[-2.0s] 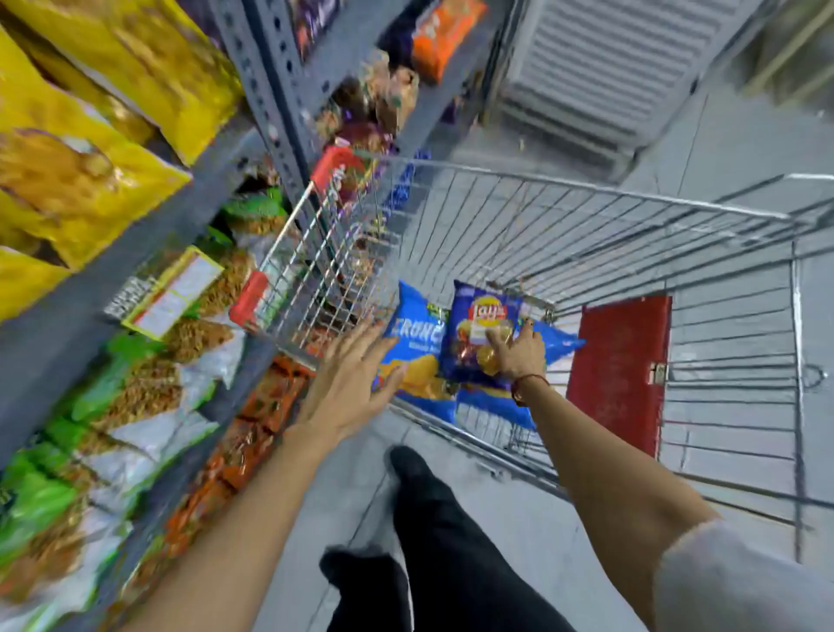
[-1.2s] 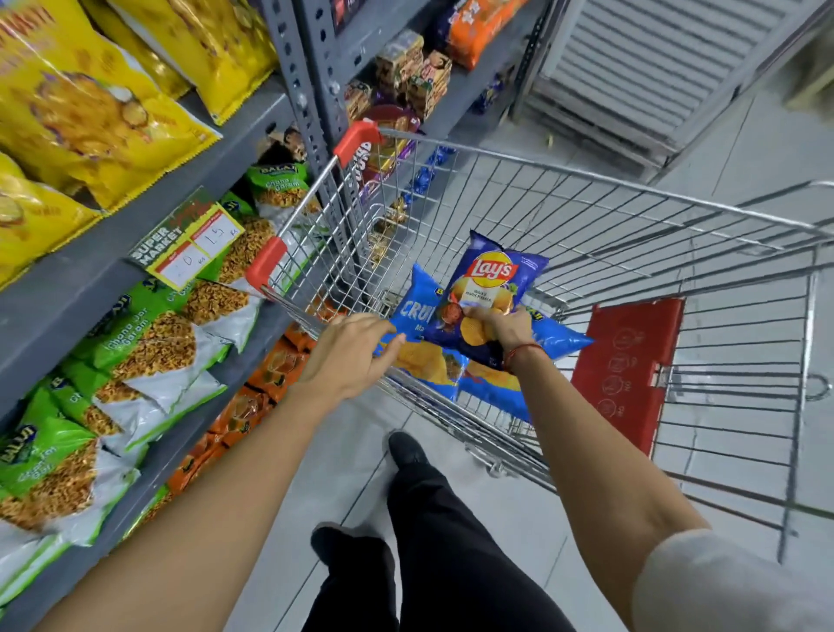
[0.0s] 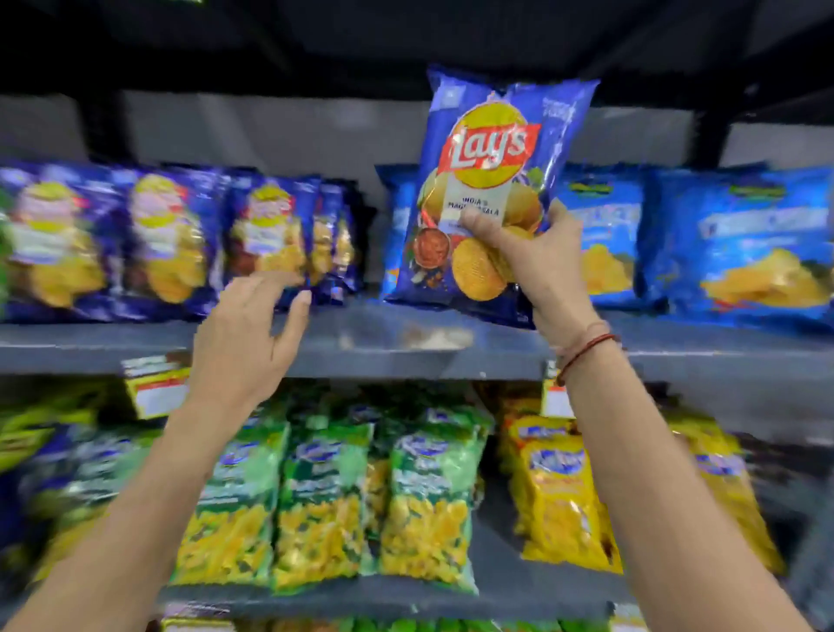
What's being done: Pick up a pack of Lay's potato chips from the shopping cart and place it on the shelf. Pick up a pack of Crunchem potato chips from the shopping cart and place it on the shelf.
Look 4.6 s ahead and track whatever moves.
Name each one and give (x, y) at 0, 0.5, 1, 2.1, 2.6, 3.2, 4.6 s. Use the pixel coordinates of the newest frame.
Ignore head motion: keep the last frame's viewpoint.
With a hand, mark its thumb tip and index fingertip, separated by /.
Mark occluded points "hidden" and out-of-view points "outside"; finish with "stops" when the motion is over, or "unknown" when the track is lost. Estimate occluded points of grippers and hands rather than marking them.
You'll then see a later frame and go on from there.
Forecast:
dark blue Lay's chips bag: (486, 195) (294, 241) (295, 256) hidden hidden hidden (282, 257)
blue Balaji Crunchem chips bag: outside outside outside outside outside outside (620, 250)
left hand: (304, 295)/(298, 286) (234, 337)/(228, 339) (232, 341)/(228, 344) outside outside outside (632, 281)/(571, 239)
right hand: (458, 219)/(490, 200) (250, 244)/(314, 225) (252, 261)/(316, 243) outside outside outside (649, 247)/(696, 231)

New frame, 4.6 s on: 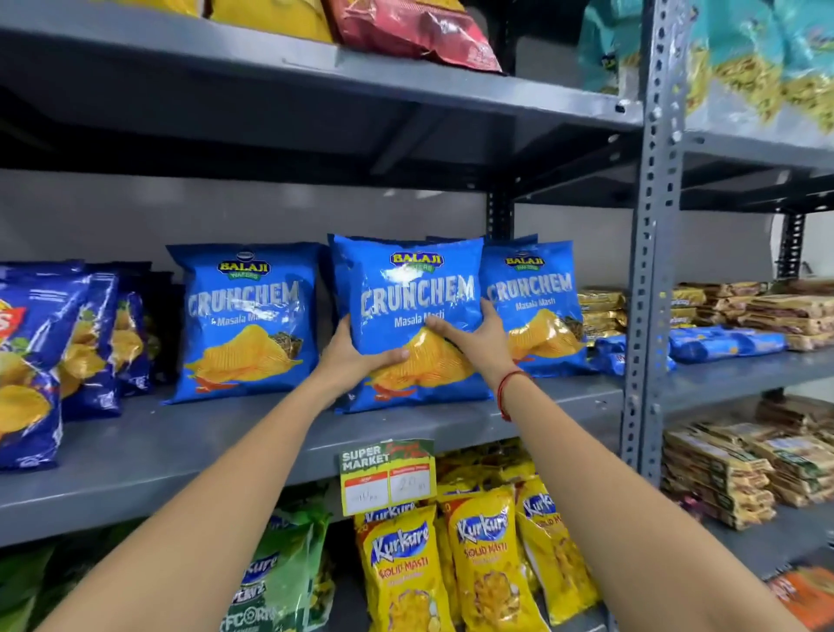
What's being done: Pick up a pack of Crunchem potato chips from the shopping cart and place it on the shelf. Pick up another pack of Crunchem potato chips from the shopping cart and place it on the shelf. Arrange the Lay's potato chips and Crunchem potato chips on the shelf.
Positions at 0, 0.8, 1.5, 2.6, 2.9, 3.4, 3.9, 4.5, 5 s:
blue Balaji Crunchem chips bag: hidden hidden outside outside (737, 544) (404, 308) (233, 333) (229, 341) (225, 341)
left hand: (414, 355)/(368, 314) (641, 514)/(630, 482) outside outside (735, 626)/(678, 516) (368, 375)/(342, 301) (214, 355)/(185, 317) (143, 380)/(108, 322) outside
right hand: (427, 320)/(473, 299) (701, 527)/(710, 523) outside outside (763, 616)/(774, 563) (427, 360)/(437, 318) (250, 346)/(272, 311) (243, 320)/(304, 292) outside/(64, 365)

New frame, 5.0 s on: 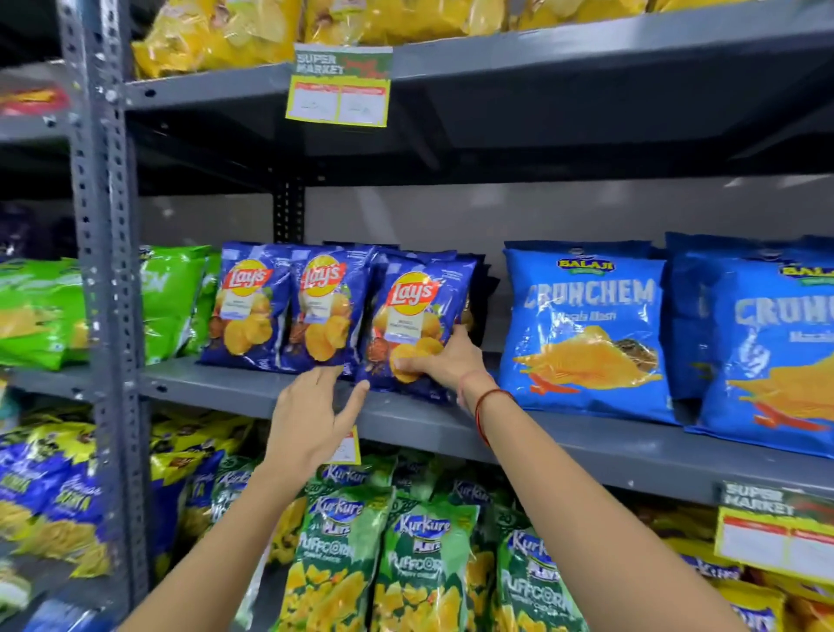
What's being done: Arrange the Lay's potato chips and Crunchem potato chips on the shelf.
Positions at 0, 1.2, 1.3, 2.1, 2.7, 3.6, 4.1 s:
blue Balaji Crunchem chips bag: (775, 354) (775, 354) (775, 354) (775, 354) (775, 354) (793, 336) (820, 332)
blue Balaji Crunchem chips bag: (586, 332) (586, 332) (586, 332) (587, 320) (606, 328) stops
left hand: (365, 381)/(341, 370) (365, 380)/(353, 378) (386, 359)/(378, 359) (549, 301)/(522, 300) (811, 324)/(750, 279) (760, 320)/(701, 309) (591, 259)/(545, 244)
right hand: (388, 362)/(444, 328) (427, 334)/(473, 299) (475, 313)/(511, 284) (597, 324)/(631, 311) outside outside (653, 303)/(690, 289)

